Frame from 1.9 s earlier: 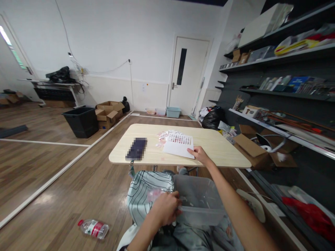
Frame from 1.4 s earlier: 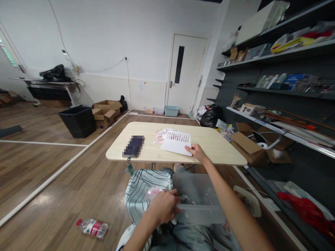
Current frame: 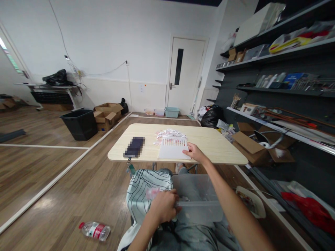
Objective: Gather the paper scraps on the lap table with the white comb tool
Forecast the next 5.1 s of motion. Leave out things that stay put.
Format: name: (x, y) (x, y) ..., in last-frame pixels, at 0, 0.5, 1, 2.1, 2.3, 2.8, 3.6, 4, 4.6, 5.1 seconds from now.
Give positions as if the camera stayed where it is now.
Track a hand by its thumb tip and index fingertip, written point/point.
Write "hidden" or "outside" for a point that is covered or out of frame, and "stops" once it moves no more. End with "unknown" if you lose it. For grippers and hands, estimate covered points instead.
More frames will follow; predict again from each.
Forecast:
white plastic comb tool: (174, 149) (174, 150) (176, 147) (177, 145) (178, 145) (179, 144) (178, 145) (179, 142) stops
clear plastic bin: (196, 199) (196, 199) (196, 199) (198, 194) (197, 193) (200, 192) (196, 196) (195, 192) (194, 188) (193, 189)
left hand: (179, 209)/(177, 205) (180, 209)/(177, 205) (175, 214)/(177, 206) (173, 206)/(171, 203) (173, 204)/(171, 199) (174, 203)/(173, 199) (171, 208)/(170, 205) (171, 204)/(170, 200) (173, 195)/(172, 192) (174, 195)/(173, 190)
right hand: (181, 152)/(181, 147) (181, 154)/(181, 148) (183, 150)/(182, 145) (184, 148)/(183, 143) (185, 148)/(184, 143) (186, 147)/(185, 141) (185, 148)/(185, 143) (186, 145)/(187, 141) stops

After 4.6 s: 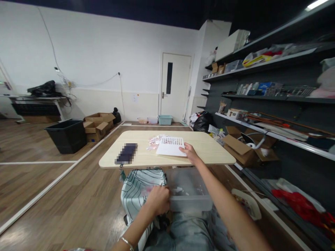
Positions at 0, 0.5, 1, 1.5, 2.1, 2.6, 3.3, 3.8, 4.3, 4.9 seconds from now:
white plastic comb tool: (171, 146) (172, 145) (172, 145) (171, 146) (172, 145) (172, 144) (176, 140) (172, 141) (174, 139) (171, 135)
left hand: (168, 200)/(167, 197) (169, 199)/(168, 194) (165, 202)/(170, 194) (171, 194)/(174, 194) (169, 197)/(172, 188) (131, 158)/(131, 158) (117, 148)/(111, 152) stops
right hand: (178, 147)/(179, 143) (178, 147)/(179, 144) (179, 147)/(179, 144) (178, 147)/(179, 144) (178, 147)/(179, 144) (179, 146)/(180, 142) (182, 142)/(184, 140) (179, 148)/(179, 145) (177, 143)/(178, 142) (176, 140)/(178, 139)

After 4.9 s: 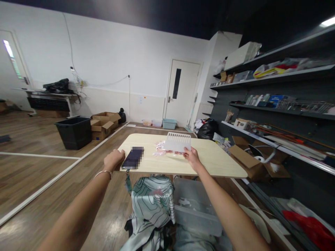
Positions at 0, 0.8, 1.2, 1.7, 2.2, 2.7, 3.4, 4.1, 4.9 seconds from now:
white plastic comb tool: (178, 142) (179, 146) (178, 146) (170, 145) stops
right hand: (183, 148)/(185, 147) (186, 152)/(186, 151) (185, 152)/(185, 155) (179, 151)/(179, 151) (177, 151)/(179, 152) (180, 150)/(180, 149) stops

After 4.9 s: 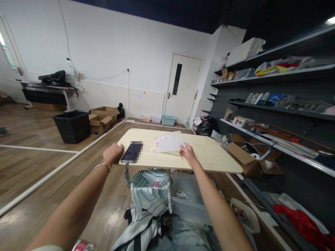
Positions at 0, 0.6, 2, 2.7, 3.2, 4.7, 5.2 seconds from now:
white plastic comb tool: (171, 142) (170, 142) (169, 145) (170, 145) (171, 144) (164, 151) (163, 152)
pile of paper scraps: (157, 144) (157, 144) (156, 144) (157, 144) (157, 143) (168, 141) (169, 141)
right hand: (178, 146)/(179, 145) (178, 147)/(179, 145) (180, 147)/(179, 146) (180, 147)/(179, 146) (180, 146)/(180, 145) (171, 155)/(174, 156) (171, 158)/(172, 158)

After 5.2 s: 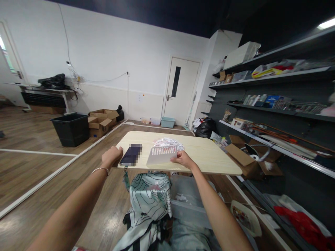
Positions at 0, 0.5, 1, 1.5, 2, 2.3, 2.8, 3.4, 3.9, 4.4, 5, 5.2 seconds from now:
white plastic comb tool: (162, 154) (163, 153) (162, 156) (163, 154) (164, 151) (169, 146) (164, 153) (167, 146) (169, 145) (172, 144) stops
pile of paper scraps: (168, 143) (168, 143) (168, 144) (169, 144) (168, 143) (160, 144) (168, 143) (165, 142) (156, 145) stops
right hand: (170, 160)/(172, 160) (170, 161)/(172, 160) (171, 163)/(172, 162) (171, 161)/(172, 160) (172, 158)/(172, 158) (175, 152)/(175, 153) (171, 158)/(172, 157) (174, 151)/(175, 154) (176, 148)/(176, 150) (179, 145)/(179, 145) stops

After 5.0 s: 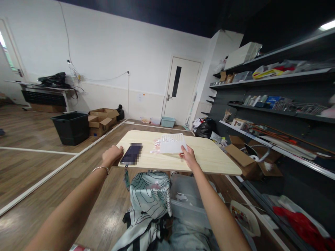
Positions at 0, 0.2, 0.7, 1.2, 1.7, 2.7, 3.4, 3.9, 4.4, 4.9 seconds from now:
white plastic comb tool: (173, 144) (172, 144) (172, 145) (172, 144) (172, 145) (172, 147) (172, 146) (170, 146) (167, 150) (163, 153)
pile of paper scraps: (159, 146) (159, 146) (159, 146) (159, 146) (159, 146) (159, 146) (159, 146) (159, 146) (165, 142) (167, 144)
right hand: (180, 145)/(180, 145) (179, 145)/(179, 146) (179, 146)/(179, 146) (179, 146)/(179, 146) (179, 146)/(178, 147) (180, 146)/(179, 146) (180, 146)/(179, 147) (179, 146)/(179, 146) (175, 152)/(176, 151) (173, 156)/(175, 158)

